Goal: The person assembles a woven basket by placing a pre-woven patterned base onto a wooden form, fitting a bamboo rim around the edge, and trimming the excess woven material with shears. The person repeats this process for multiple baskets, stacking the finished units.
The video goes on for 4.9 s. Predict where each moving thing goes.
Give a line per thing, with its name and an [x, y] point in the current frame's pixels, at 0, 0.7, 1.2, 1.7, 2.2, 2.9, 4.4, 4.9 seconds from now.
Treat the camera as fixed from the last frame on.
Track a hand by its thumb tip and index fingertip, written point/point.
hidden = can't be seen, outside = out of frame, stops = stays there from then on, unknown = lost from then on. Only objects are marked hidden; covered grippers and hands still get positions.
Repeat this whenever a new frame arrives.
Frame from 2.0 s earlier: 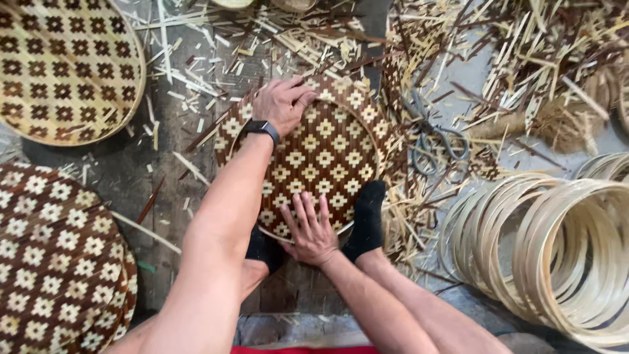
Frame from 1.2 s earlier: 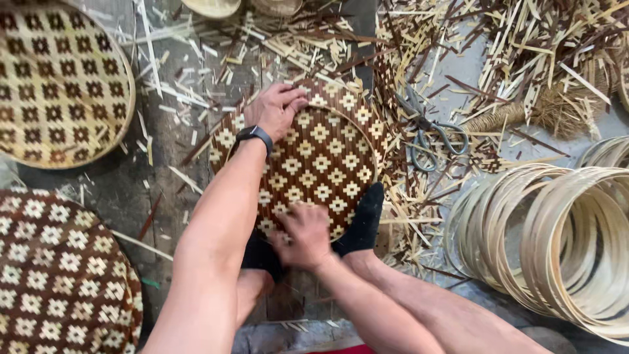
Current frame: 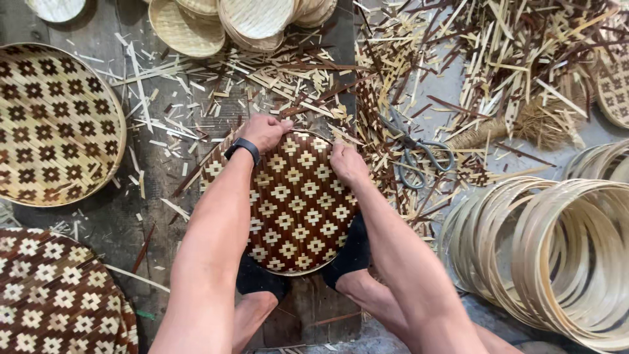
brown and cream patterned woven mat: [298, 202] [288, 216] [290, 216] [297, 213] [289, 185] [282, 187] [302, 206] [314, 205]
bamboo rim hoop: [298, 203] [293, 213] [295, 210] [304, 207] [289, 188] [280, 190] [303, 207] [315, 206]
metal shears: [413, 149] [413, 149] [413, 149] [413, 149] [413, 149] [413, 149] [413, 149] [414, 164]
left hand: [292, 123]/[277, 138] [229, 166]/[233, 179] [222, 177]/[223, 180] [229, 178]/[238, 195] [199, 174]/[204, 172] [210, 184]/[218, 189] [281, 213]/[254, 184] [290, 210]/[281, 180]
right hand: [339, 137]/[346, 147] [240, 152]/[274, 150] [233, 160]/[252, 150] [235, 160]/[274, 158] [390, 178]/[401, 161] [342, 174]/[357, 167] [327, 200]/[328, 158] [337, 203]/[340, 168]

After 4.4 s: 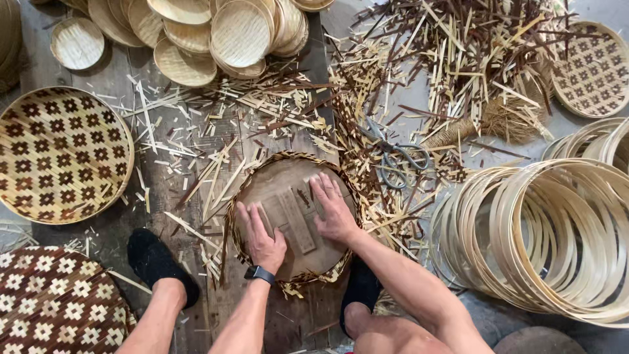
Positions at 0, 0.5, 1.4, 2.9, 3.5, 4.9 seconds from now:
metal shears: [391, 155] [394, 172] [399, 199] [379, 200] [381, 202] [367, 190]
left hand: [275, 230]/[249, 204] [284, 227]/[273, 199] [348, 226]/[309, 195] [330, 251]/[336, 208] [333, 252]/[339, 215] [309, 272]/[332, 245]
right hand: [316, 215]/[313, 176] [327, 219]/[325, 185] [394, 223]/[398, 217] [383, 206]/[392, 205] [382, 207]/[392, 210] [375, 196]/[381, 190]

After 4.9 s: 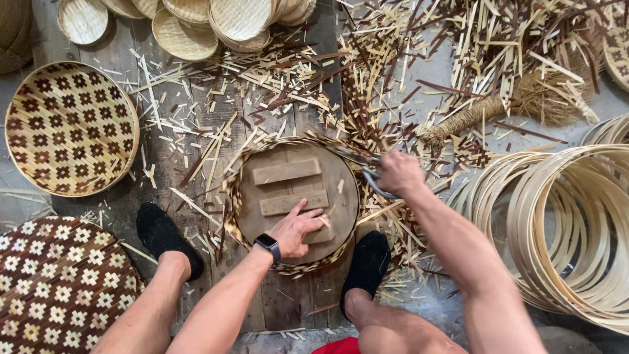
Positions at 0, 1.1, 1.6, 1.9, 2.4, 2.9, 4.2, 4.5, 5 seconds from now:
metal shears: [368, 165] [368, 171] [367, 173] [349, 167] [349, 169] [352, 170] [370, 177] [352, 167] [349, 164]
left hand: [304, 245]/[329, 220] [334, 180]/[278, 174] [341, 202]/[288, 176] [344, 209]/[292, 176] [343, 227]/[302, 179] [335, 240]/[312, 184] [306, 247]/[327, 208] [307, 247]/[329, 209] [300, 246]/[328, 221]
right hand: [380, 171]/[388, 165] [377, 175]/[388, 172] [376, 174]/[383, 171] [354, 173]/[373, 160] [357, 170]/[371, 158] [358, 170]/[375, 160] [376, 178]/[388, 171] [360, 168]/[373, 159] [359, 165]/[373, 154]

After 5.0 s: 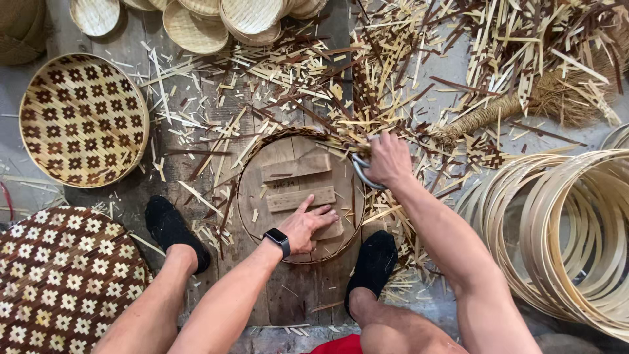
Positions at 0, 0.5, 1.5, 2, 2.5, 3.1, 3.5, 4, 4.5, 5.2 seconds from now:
metal shears: [359, 159] [375, 164] [382, 172] [378, 166] [373, 164] [410, 149] [396, 157] [411, 157] stops
left hand: [307, 241]/[336, 217] [321, 157]/[265, 170] [346, 193]/[294, 161] [347, 205]/[304, 160] [342, 217]/[315, 163] [334, 196]/[324, 165] [341, 138]/[332, 136] [348, 141]/[334, 140] [263, 156]/[254, 154] [254, 196]/[249, 198]
right hand: [369, 161]/[384, 151] [379, 173]/[401, 162] [380, 176]/[397, 170] [381, 176]/[398, 166] [379, 171]/[396, 167] [409, 166]/[431, 166] [391, 185]/[410, 165] [362, 187]/[366, 185] [360, 207]/[363, 204] [365, 201]/[369, 194]

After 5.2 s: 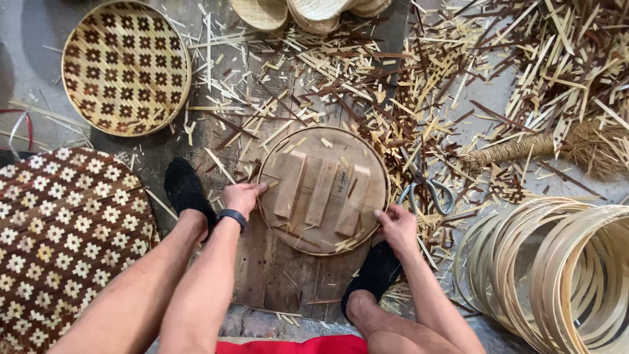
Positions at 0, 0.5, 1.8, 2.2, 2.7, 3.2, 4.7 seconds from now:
brown and cream patterned woven mat: [323, 191] [329, 157] [377, 141] [297, 111] [282, 142] [317, 144] [80, 28]
bamboo rim hoop: [323, 191] [329, 157] [380, 143] [297, 111] [282, 142] [317, 144] [80, 28]
round wooden form: [323, 191] [332, 158] [387, 174] [385, 206] [360, 170] hidden [325, 142]
left hand: [265, 185]/[260, 187] [293, 201]/[291, 199] [351, 174]/[342, 135] [234, 88]/[237, 82] [212, 87]/[215, 98] [366, 204]/[362, 174] [171, 98]/[173, 80]
right hand: [376, 210]/[380, 205] [378, 199]/[382, 196] [368, 164]/[371, 153] [431, 213]/[402, 194] [385, 185]/[362, 180] [373, 209]/[375, 209] [379, 199]/[378, 192]

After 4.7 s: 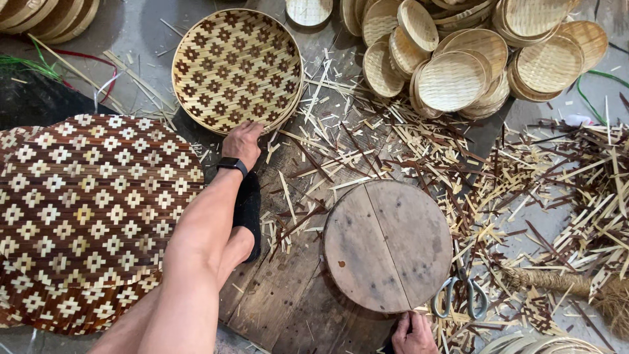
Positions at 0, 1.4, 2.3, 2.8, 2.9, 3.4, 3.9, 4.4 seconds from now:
brown and cream patterned woven mat: [237, 71] [249, 76] stops
bamboo rim hoop: [237, 71] [249, 76] stops
brown and cream patterned woven mat: [93, 216] [90, 224] [100, 216] [93, 213] [75, 220] outside [417, 170] [408, 252]
left hand: [250, 138]/[261, 125] [181, 282]/[139, 229] [203, 257]/[151, 227] [172, 235]/[166, 233] [135, 242]/[142, 235] outside [332, 262]/[350, 257] [348, 279]/[356, 256]
right hand: [406, 314]/[407, 306] [414, 310]/[417, 306] [426, 299]/[428, 295] [428, 299]/[430, 294] [430, 297]/[433, 295] [431, 299]/[433, 297] [469, 294]/[448, 284] [459, 295]/[453, 281]

